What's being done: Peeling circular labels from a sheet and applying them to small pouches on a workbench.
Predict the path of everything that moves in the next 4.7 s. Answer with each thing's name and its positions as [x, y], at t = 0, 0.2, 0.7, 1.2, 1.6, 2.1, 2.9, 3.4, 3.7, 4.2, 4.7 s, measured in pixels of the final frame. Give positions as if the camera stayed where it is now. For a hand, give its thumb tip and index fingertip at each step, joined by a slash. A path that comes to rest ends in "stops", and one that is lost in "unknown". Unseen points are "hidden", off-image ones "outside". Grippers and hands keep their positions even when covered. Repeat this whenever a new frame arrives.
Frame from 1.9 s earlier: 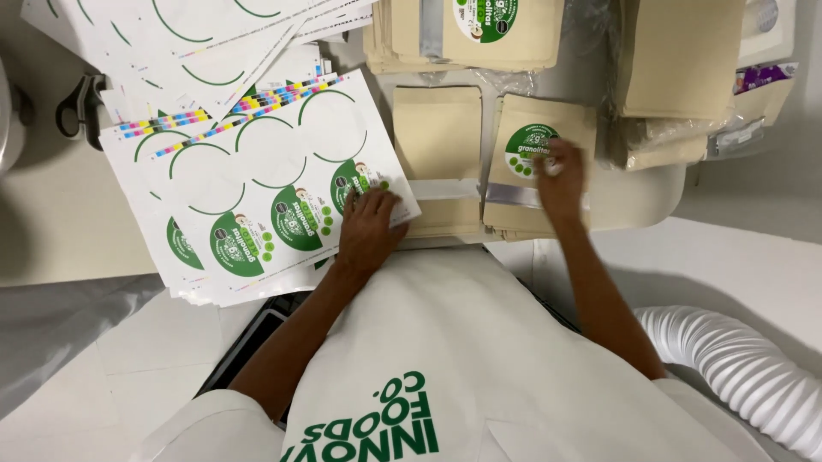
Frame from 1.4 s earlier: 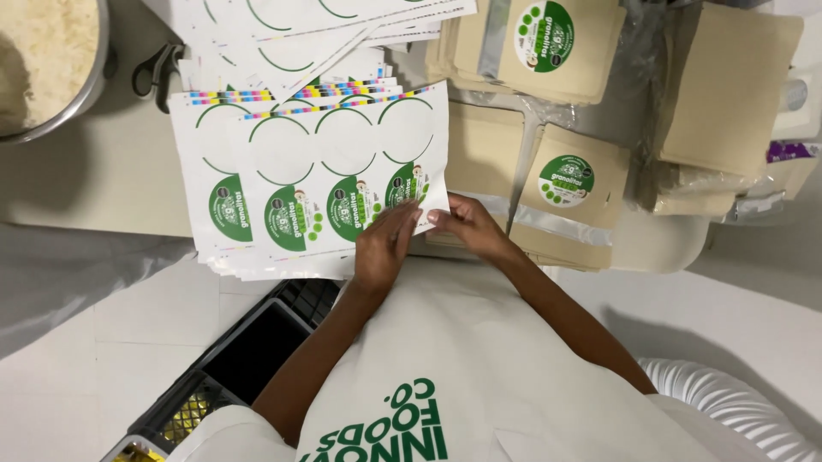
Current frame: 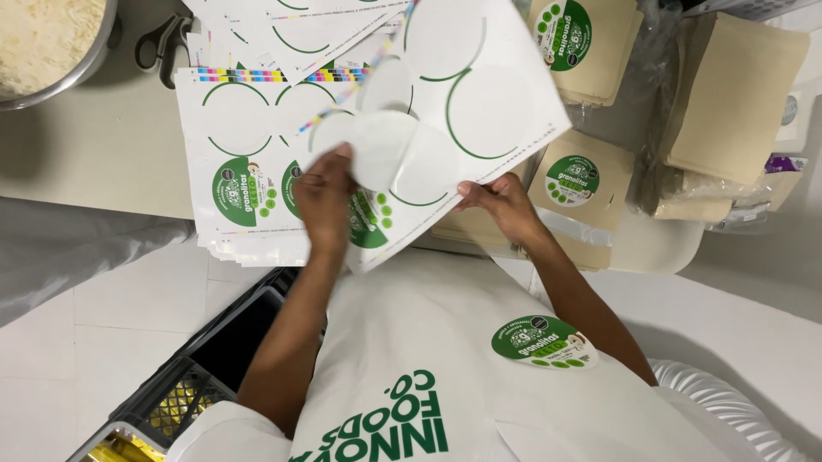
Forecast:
kraft paper pouch: [469, 225] [469, 225] [469, 225] [469, 225] [469, 225] [469, 225] [469, 225] [469, 225] [526, 147] [594, 182] [595, 186]
white label sheet: [430, 128] [415, 107] [411, 111] [400, 67] [381, 21] outside stops
round green and white label: [381, 149] [386, 189] [441, 310] [441, 310] [441, 310] [441, 310] [441, 310] [441, 310] [441, 310] [455, 307] [463, 256]
round green and white label: [367, 218] [367, 218] [367, 218] [363, 146] [209, 123] [404, 135] [495, 150] [497, 148] [504, 154] [584, 175] [584, 176]
left hand: [346, 149]/[353, 148] [369, 231]/[370, 242] [390, 300]/[454, 285] [377, 183]/[375, 166] [167, 144]/[176, 132] [385, 182]/[371, 112] [480, 132]/[473, 127] [469, 116]/[471, 90] [487, 116]/[480, 96] [498, 264]/[494, 251] [474, 164]/[467, 178]
right hand: [456, 188]/[451, 180] [452, 187]/[452, 169] [427, 178]/[423, 168] [395, 171]/[387, 140] [404, 91]/[409, 67] [423, 124]/[428, 133] [511, 142]/[516, 148] [475, 203]/[479, 169] [519, 188]/[530, 180] [573, 203]/[573, 196] [507, 215]/[501, 210]

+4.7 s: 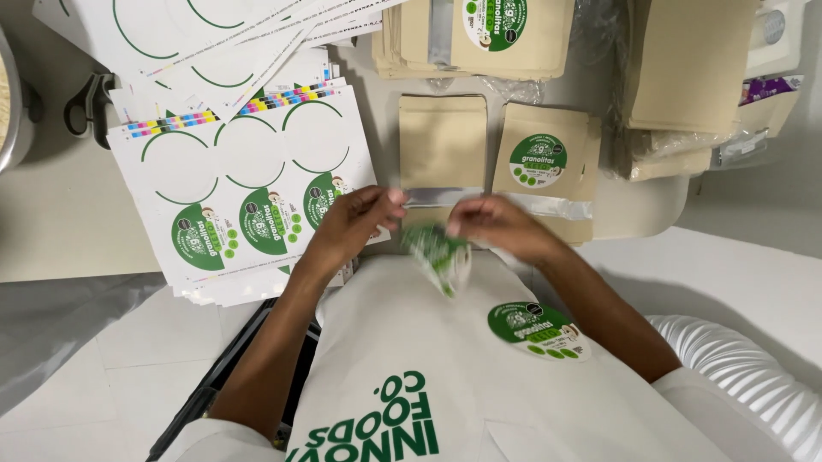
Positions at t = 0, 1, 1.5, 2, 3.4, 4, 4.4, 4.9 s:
kraft paper pouch: [442, 164] [442, 164] [452, 165] [538, 177] [547, 176] [547, 176] hidden hidden
kraft paper pouch: hidden hidden hidden [443, 168] [443, 168] [450, 173] [533, 172] [528, 186]
white label sheet: [247, 187] [247, 187] [247, 187] [247, 187] [247, 187] [247, 187] [247, 187] [288, 191]
round green and white label: [538, 331] [538, 331] [538, 331] [541, 334] [444, 156] [446, 159] [531, 157] [530, 164]
round green and white label: [439, 257] [439, 158] [448, 163] [536, 166] [537, 166] [537, 166] hidden hidden
round green and white label: [327, 200] [327, 200] [327, 200] [327, 200] [327, 200] [327, 200] [327, 200] [354, 204]
left hand: [398, 191]/[403, 200] [415, 123]/[401, 93] [415, 127]/[407, 114] [533, 303]/[525, 295] [423, 139]/[416, 133] [414, 124]/[414, 113] [364, 254]/[369, 200] [383, 240]/[372, 220]
right hand: [449, 231]/[444, 226] [464, 134]/[486, 112] [479, 192]/[500, 161] [568, 191]/[586, 177] [465, 149]/[469, 150] [468, 202]/[491, 165] [569, 180]/[589, 166] [382, 222]/[368, 204]

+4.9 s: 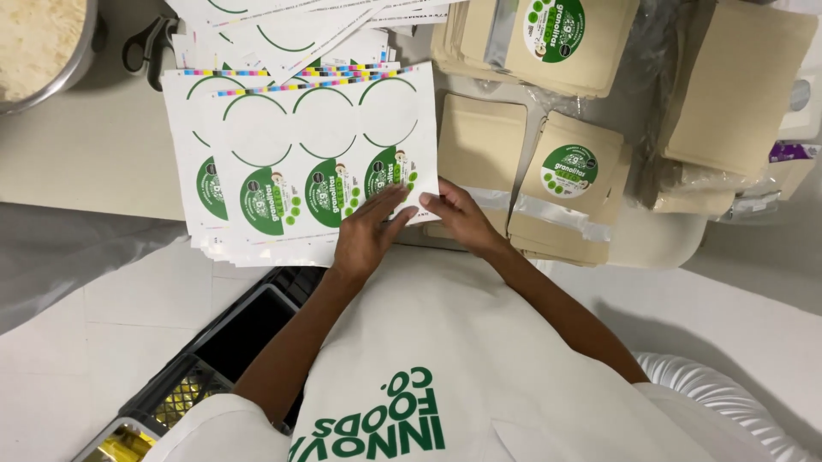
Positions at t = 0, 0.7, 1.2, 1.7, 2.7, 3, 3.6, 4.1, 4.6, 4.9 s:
white label sheet: [324, 157] [339, 140] [376, 128] [392, 123] [348, 76] [351, 17] outside stops
round green and white label: [390, 177] [363, 164] [531, 330] stops
round green and white label: [333, 193] [333, 193] [333, 193] [383, 142] [419, 296] stops
round green and white label: [270, 201] [270, 201] [270, 201] [270, 201] [344, 185] [195, 122] [440, 172] [489, 146] stops
left hand: [417, 213]/[409, 191] [321, 168]/[329, 160] [481, 310]/[489, 282] [354, 167]/[359, 167] [331, 185]/[334, 176] [170, 157]/[182, 144] [423, 184]/[390, 133] [466, 131]/[460, 134] [456, 116]/[457, 92] [453, 115]/[457, 87]
right hand: [418, 196]/[407, 177] [434, 195]/[424, 188] [433, 173]/[434, 172] [422, 183]/[416, 174] [364, 169]/[366, 160] [381, 71]/[393, 57] [453, 157]/[457, 163] [508, 138]/[508, 143] [485, 144]/[485, 116] [476, 204]/[484, 169]

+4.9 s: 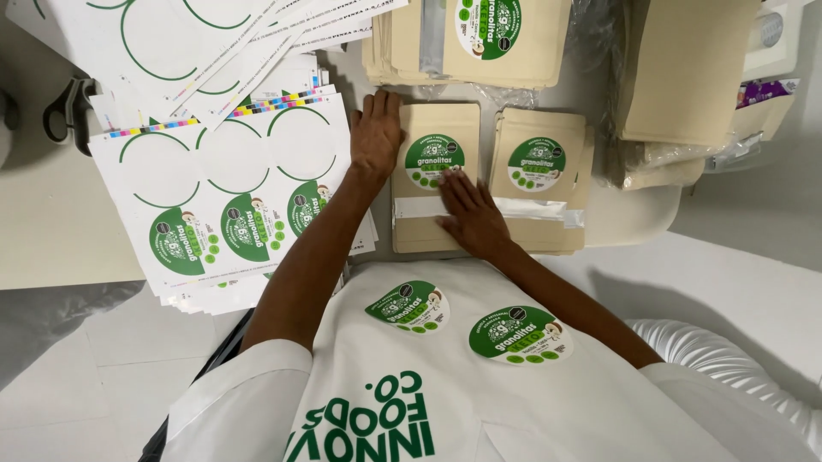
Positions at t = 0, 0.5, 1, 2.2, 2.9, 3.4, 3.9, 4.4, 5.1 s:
kraft paper pouch: [437, 177] [422, 210] [517, 180] [532, 187] [532, 187] hidden hidden hidden hidden
kraft paper pouch: hidden [430, 186] [430, 186] [430, 186] [439, 188] [541, 182] stops
round green and white label: [519, 335] [519, 335] [519, 335] [519, 335] [519, 335] [511, 345] [446, 198] [435, 167] [434, 170]
round green and white label: [408, 307] [408, 307] [406, 303] [433, 171] [435, 174] [542, 166] stops
round green and white label: [434, 162] [420, 204] [515, 171] [526, 176] [526, 176] hidden hidden hidden hidden
left hand: [398, 131]/[396, 103] [391, 209]/[385, 199] [411, 288]/[411, 280] [411, 165]/[405, 169] [402, 150]/[398, 134] [502, 335]/[502, 321] [439, 189]/[408, 148] [413, 165]/[405, 167] [403, 133]/[404, 119]
right hand: [435, 221]/[438, 183] [521, 187]/[520, 181] [544, 194]/[561, 177] [454, 159]/[460, 162] [465, 204]/[494, 167] [575, 203]/[597, 192] [459, 191]/[463, 194] [451, 163]/[459, 163] [445, 221]/[452, 186]

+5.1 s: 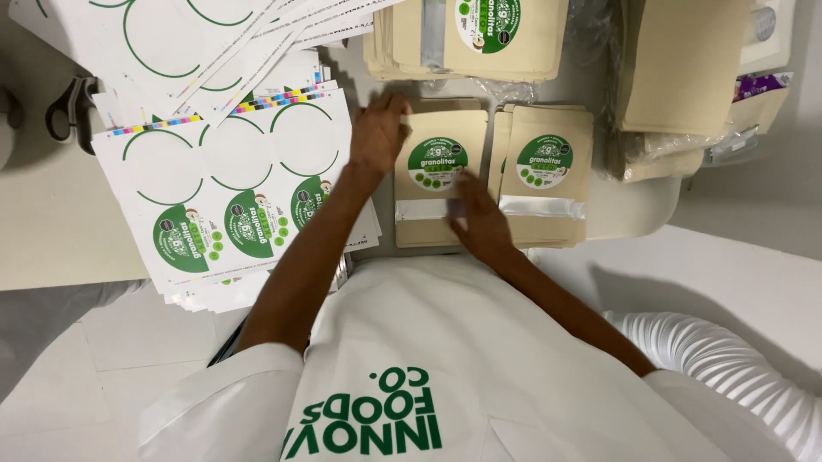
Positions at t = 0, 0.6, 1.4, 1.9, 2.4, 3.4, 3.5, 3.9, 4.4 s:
kraft paper pouch: [439, 177] [517, 166] [526, 169] stops
white label sheet: [234, 189] [232, 191] [275, 189] [308, 177] [327, 174] [293, 127] [326, 108] [247, 79] [249, 47]
round green and white label: [437, 163] [524, 148] stops
round green and white label: [311, 204] [311, 204] [328, 194] [508, 326] stops
round green and white label: [257, 225] [257, 225] [257, 225] [257, 225] [308, 206] [402, 317] stops
round green and white label: [189, 237] [189, 237] [189, 237] [189, 237] [189, 237] [289, 198] [295, 194] [144, 195] [319, 189]
left hand: [405, 127]/[406, 113] [348, 251]/[350, 236] [278, 230]/[286, 226] [416, 330]/[422, 290] [269, 235]/[284, 235] [290, 255]/[278, 236] [281, 249]/[273, 232] [94, 237]/[102, 227] [311, 245]/[279, 194]
right hand: [448, 213]/[455, 179] [528, 178]/[539, 167] [387, 233]/[381, 223] [371, 211]/[372, 207] [379, 221]/[371, 205] [319, 233]/[304, 205] [319, 226]/[299, 199] [310, 117]/[319, 103] [339, 175]/[347, 174]

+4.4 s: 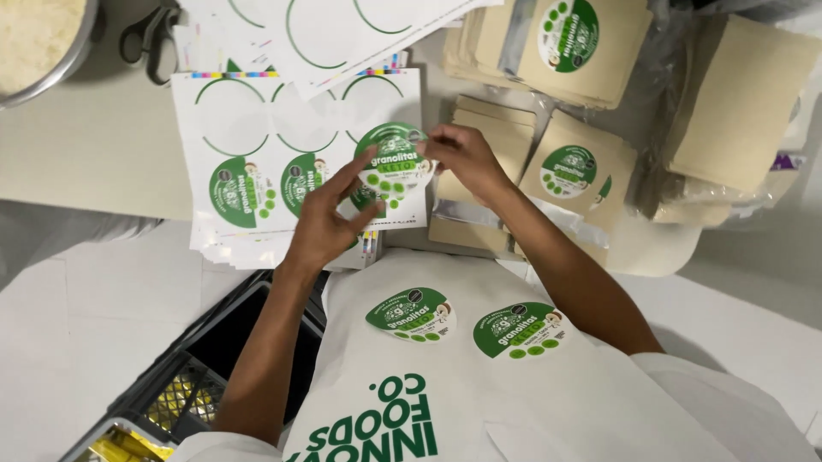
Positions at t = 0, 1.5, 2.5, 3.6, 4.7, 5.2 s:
round green and white label: [520, 331] [520, 331] [520, 331] [520, 331] [517, 243] [488, 161]
round green and white label: [411, 314] [411, 314] [455, 246] [598, 177] stops
round green and white label: [393, 157] [587, 175] [587, 175] [587, 175] hidden hidden
left hand: [385, 205]/[374, 146] [464, 129]/[475, 111] [486, 203]/[492, 177] [461, 123]/[462, 90] [542, 206]/[539, 170] [480, 151]/[468, 152]
right hand: [417, 146]/[420, 149] [485, 219]/[494, 188] [507, 200]/[493, 198] [469, 175]/[472, 150] [580, 190]/[550, 192] [515, 161]/[519, 163]

